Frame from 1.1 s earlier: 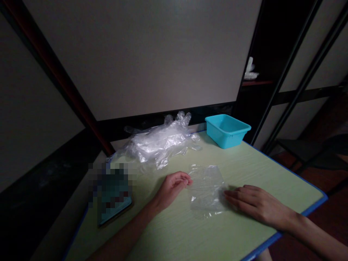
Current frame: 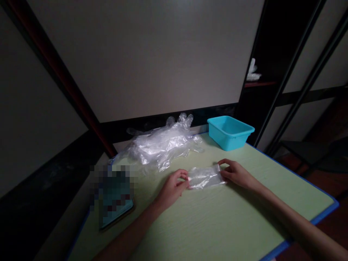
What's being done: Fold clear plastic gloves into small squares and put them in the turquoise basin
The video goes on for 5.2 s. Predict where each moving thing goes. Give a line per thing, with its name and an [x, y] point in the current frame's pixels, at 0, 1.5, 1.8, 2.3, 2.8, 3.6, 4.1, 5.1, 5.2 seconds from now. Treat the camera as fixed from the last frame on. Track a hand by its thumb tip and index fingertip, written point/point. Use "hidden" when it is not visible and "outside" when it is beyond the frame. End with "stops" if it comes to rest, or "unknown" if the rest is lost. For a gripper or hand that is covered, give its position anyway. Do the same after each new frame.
clear plastic glove: [206, 178] [198, 184] [201, 185] [196, 180] [196, 180] [196, 180] [201, 185] stops
left hand: [189, 182]/[189, 176] [174, 174]/[174, 169] [202, 198]/[209, 182] [222, 216]/[220, 187] stops
right hand: [221, 172]/[217, 167] [218, 177]/[211, 170] [226, 181]/[222, 187] [228, 183]/[217, 188] [229, 184]/[220, 190] [228, 183]/[216, 188] [227, 183]/[217, 188] [230, 183]/[218, 189] [230, 184]/[218, 190]

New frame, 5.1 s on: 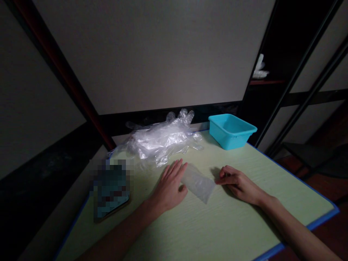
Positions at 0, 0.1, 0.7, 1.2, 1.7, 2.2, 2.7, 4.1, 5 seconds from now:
clear plastic glove: [197, 183] [197, 183] [197, 179] [196, 176] [195, 175] [198, 180] [199, 180] [197, 179] [196, 175]
left hand: [181, 186]/[188, 165] [181, 184]/[187, 164] [200, 205]/[210, 183] [206, 219]/[213, 189] [207, 221]/[214, 191] [198, 205]/[203, 182] [191, 187]/[190, 170] [196, 199]/[196, 186] [194, 195]/[196, 185]
right hand: [227, 183]/[214, 188] [227, 184]/[214, 188] [225, 188]/[215, 194] [224, 189]/[215, 196] [222, 189]/[213, 196] [224, 190]/[216, 198] [221, 187]/[213, 189] [216, 192]/[210, 192] [215, 185]/[209, 185]

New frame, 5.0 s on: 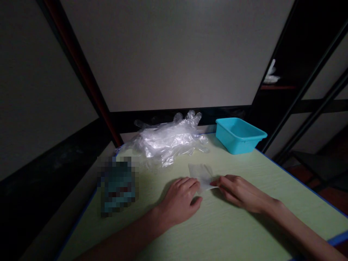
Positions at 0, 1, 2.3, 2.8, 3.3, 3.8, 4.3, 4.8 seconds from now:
clear plastic glove: [202, 178] [200, 174] [196, 173] [195, 173] [194, 175] [195, 176] stops
left hand: [200, 198]/[202, 187] [194, 180]/[191, 164] [192, 179]/[184, 159] [192, 179]/[185, 159] [189, 178]/[186, 161] [192, 182]/[198, 169] [204, 200]/[198, 173] unknown
right hand: [222, 190]/[215, 189] [202, 173]/[207, 175] [202, 167]/[200, 162] [198, 178]/[193, 163] unknown

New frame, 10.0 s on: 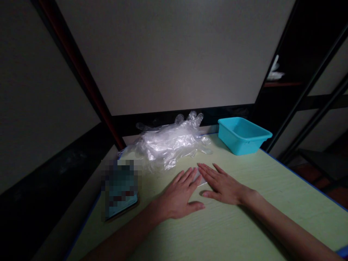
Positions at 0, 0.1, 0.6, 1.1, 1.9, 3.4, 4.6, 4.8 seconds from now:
right hand: [204, 197]/[198, 170] [204, 197]/[198, 169] [211, 186]/[202, 173] [208, 180]/[203, 179] [207, 167]/[203, 163] [201, 177]/[198, 170] [202, 178]/[198, 160] [202, 178]/[199, 158]

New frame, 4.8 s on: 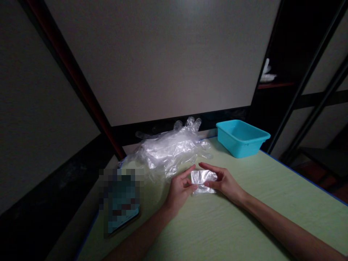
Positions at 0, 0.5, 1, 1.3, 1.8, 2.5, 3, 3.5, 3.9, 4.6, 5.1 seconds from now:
clear plastic glove: [204, 181] [203, 182] [203, 181] [204, 182] [206, 177] [201, 189] [197, 179] [203, 186] stops
left hand: [200, 186]/[194, 166] [201, 186]/[193, 164] [200, 187]/[194, 165] [200, 186]/[192, 162] [198, 182]/[188, 162] [192, 175]/[207, 181] [191, 174]/[198, 172] [199, 179]/[202, 176] [197, 177]/[202, 177] [196, 175]/[201, 171] [195, 174]/[200, 170]
right hand: [204, 185]/[199, 164] [205, 185]/[199, 174] [204, 185]/[197, 169] [204, 185]/[199, 164] [206, 179]/[206, 158] [210, 195]/[201, 188] [215, 175]/[209, 162] [206, 175]/[206, 174] [205, 175]/[205, 176] [206, 174]/[207, 171] [206, 175]/[205, 167]

